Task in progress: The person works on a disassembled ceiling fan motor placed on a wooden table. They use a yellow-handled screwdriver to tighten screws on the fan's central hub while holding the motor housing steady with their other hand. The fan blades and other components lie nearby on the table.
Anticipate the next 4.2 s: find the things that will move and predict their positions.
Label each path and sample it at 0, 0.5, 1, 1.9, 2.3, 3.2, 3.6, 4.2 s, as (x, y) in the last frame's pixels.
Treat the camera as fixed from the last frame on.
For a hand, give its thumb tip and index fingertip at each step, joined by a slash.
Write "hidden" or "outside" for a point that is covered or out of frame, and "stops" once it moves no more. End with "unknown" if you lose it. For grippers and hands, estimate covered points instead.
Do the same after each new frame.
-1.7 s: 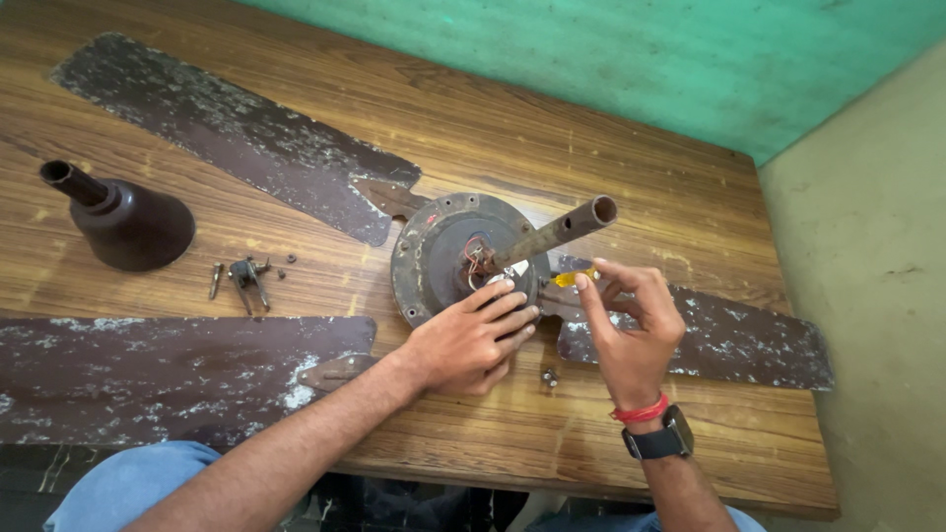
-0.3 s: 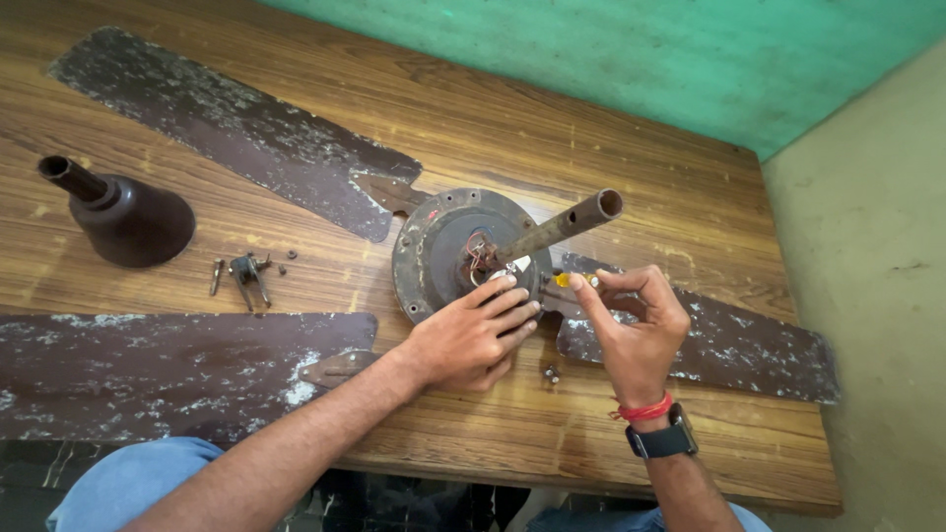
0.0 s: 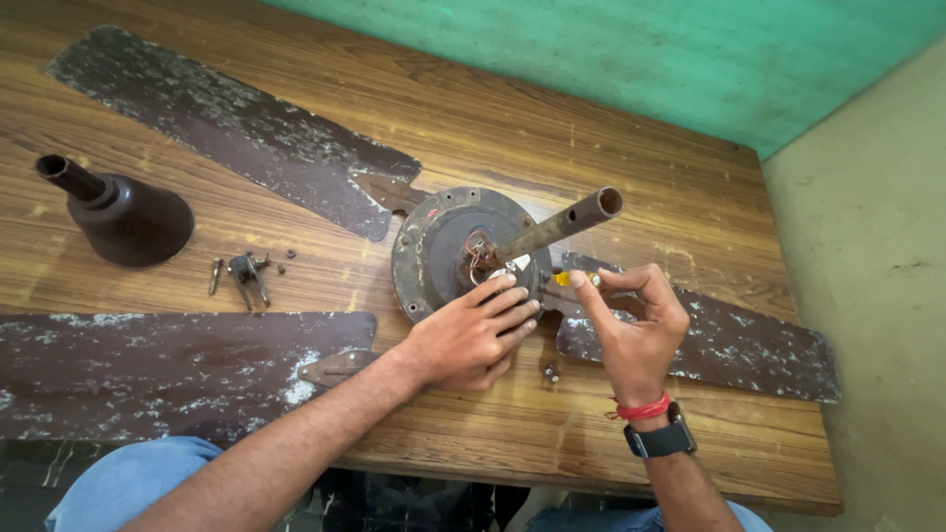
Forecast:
yellow-handled screwdriver: (571, 278) (572, 279) (572, 279) (578, 273) (620, 291) hidden hidden hidden
right hand: (582, 278)/(600, 282) (585, 275)/(605, 286) (584, 274)/(608, 283) (607, 265)/(620, 261) (596, 278)/(587, 264) (548, 319)/(560, 275) stops

